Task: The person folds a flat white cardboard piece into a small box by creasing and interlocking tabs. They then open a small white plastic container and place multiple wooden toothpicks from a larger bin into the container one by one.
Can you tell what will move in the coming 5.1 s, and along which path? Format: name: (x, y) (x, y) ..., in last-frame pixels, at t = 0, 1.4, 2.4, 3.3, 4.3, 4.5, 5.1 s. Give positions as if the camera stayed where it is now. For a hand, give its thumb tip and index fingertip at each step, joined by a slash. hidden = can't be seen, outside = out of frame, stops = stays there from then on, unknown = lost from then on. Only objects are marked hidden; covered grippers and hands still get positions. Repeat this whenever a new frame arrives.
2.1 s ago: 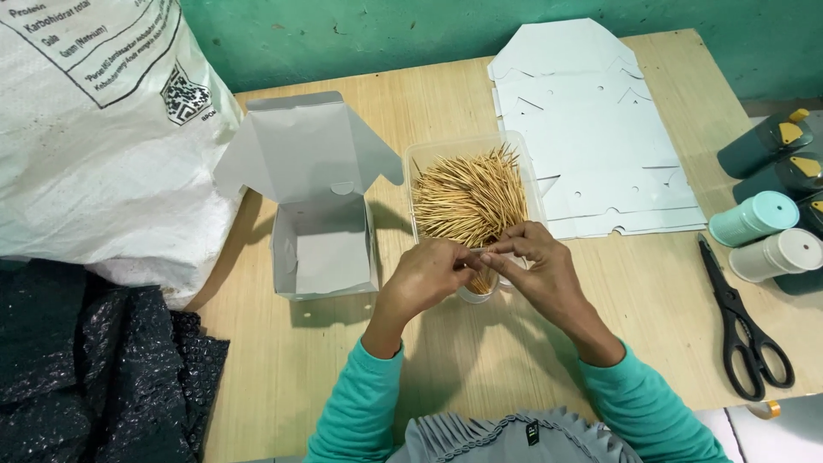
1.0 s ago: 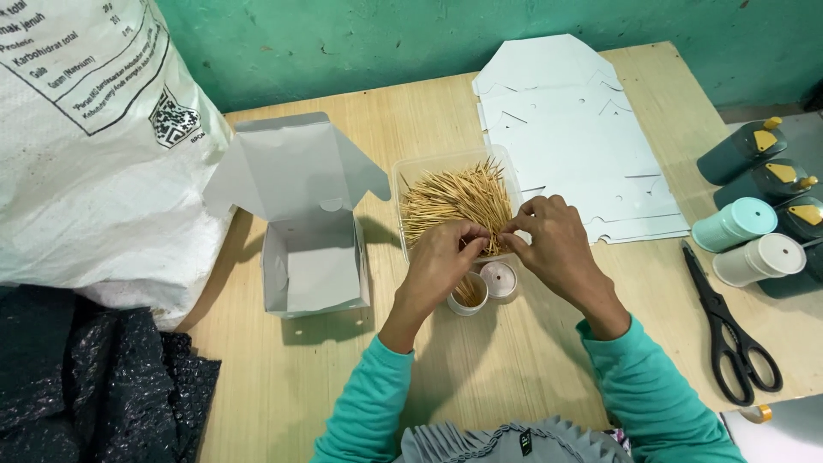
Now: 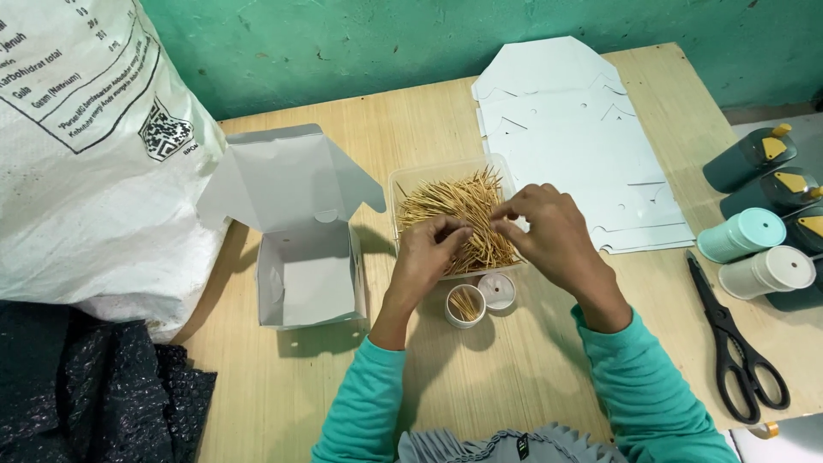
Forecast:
small bunch of wooden toothpicks: (471, 228) (462, 225) (473, 232) (472, 230) (484, 233) (479, 239) (464, 296)
left hand: (468, 233)/(471, 227) (468, 233)/(469, 229) (475, 242)/(479, 237) (473, 239)/(476, 238) (486, 251)/(488, 246) (480, 254)/(483, 250) (459, 307)/(464, 300)
right hand: (494, 221)/(494, 217) (488, 221)/(489, 216) (496, 205)/(493, 193) (494, 205)/(494, 205) (488, 209)/(487, 205) (479, 226)/(479, 211) (463, 289)/(460, 281)

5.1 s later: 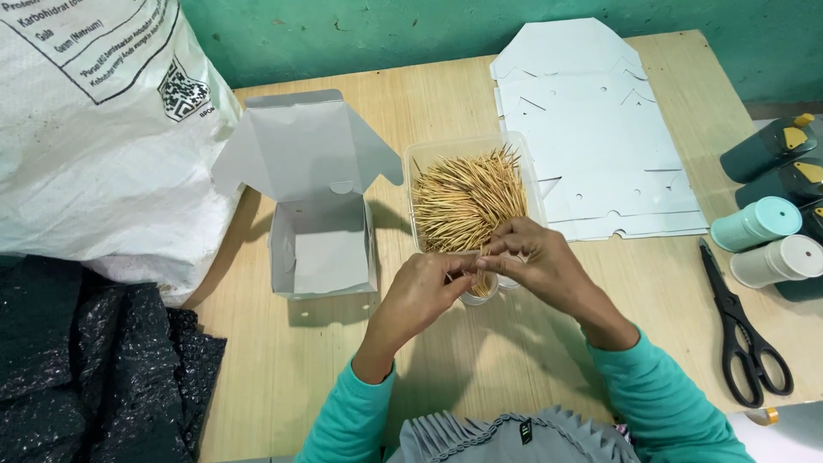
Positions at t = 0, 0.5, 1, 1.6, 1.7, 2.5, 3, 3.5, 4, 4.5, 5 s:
left hand: (475, 282)/(479, 276) (462, 282)/(464, 283) (494, 234)/(498, 233) (484, 219)/(491, 214) (484, 218)/(491, 214) (489, 223)/(498, 214) (487, 222)/(488, 218) (489, 216)/(494, 207) (489, 218)/(491, 214) stops
right hand: (479, 265)/(476, 257) (483, 275)/(484, 270) (528, 219)/(532, 214) (507, 210)/(515, 211) (510, 207)/(517, 210) (498, 189)/(498, 191) (500, 203)/(504, 199) (500, 193)/(499, 190) (503, 192)/(499, 181) (511, 204)/(515, 203) (515, 193)/(517, 195)

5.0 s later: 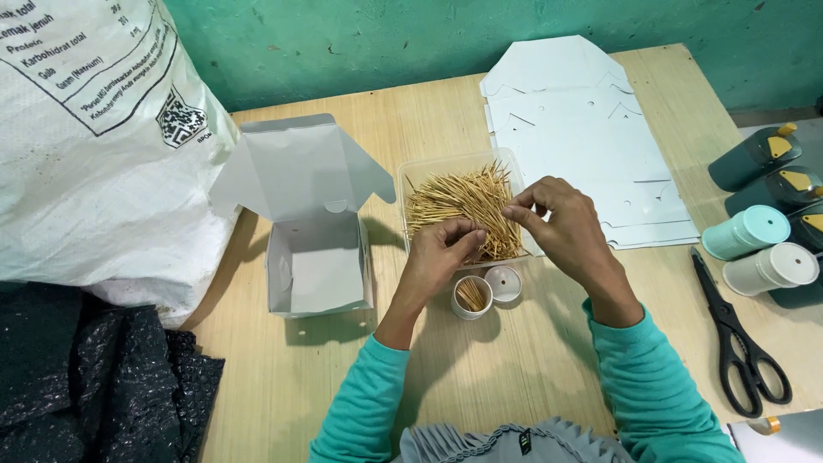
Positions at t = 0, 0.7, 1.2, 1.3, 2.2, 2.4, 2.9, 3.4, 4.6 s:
small bunch of wooden toothpicks: (482, 228) (483, 229) (482, 229) (483, 229) (493, 229) (485, 237) (468, 285) (474, 296) hidden
left hand: (483, 235)/(484, 230) (487, 233)/(486, 229) (484, 232)/(483, 229) (483, 231)/(484, 228) (493, 245)/(495, 240) (488, 252)/(492, 245) (476, 296)/(476, 285) (470, 301)/(471, 284) (456, 244)/(464, 236)
right hand: (507, 208)/(509, 210) (505, 209)/(508, 207) (501, 209)/(506, 210) (505, 199)/(510, 200) (492, 208)/(490, 213) (490, 216)/(479, 208) (464, 274)/(460, 266) (472, 284)/(470, 278) (473, 252)/(473, 249)

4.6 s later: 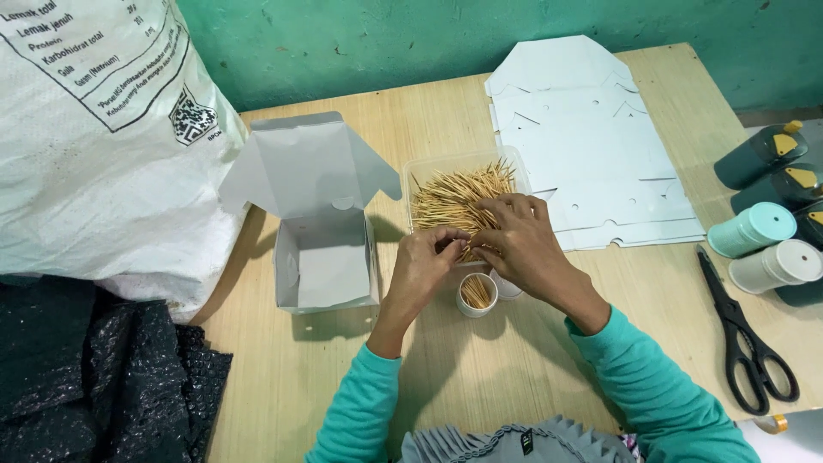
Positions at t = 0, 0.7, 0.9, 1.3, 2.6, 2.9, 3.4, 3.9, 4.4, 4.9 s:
small bunch of wooden toothpicks: (467, 240) (449, 222) (439, 225) (442, 228) (454, 227) (449, 226) (445, 222) (454, 222) stops
left hand: (461, 241)/(469, 234) (446, 226)/(450, 226) (442, 224)/(446, 227) (448, 233)/(448, 227) (457, 232)/(457, 226) (453, 232)/(452, 227) (445, 228)/(447, 223) (456, 232)/(458, 226) stops
right hand: (478, 250)/(477, 247) (466, 216)/(461, 210) (469, 244)/(464, 240) (470, 243)/(467, 237) (461, 222)/(460, 216) (473, 242)/(469, 242) (469, 228)/(466, 226) (465, 217)/(464, 209) (466, 211)/(462, 204) (472, 221)/(475, 221)

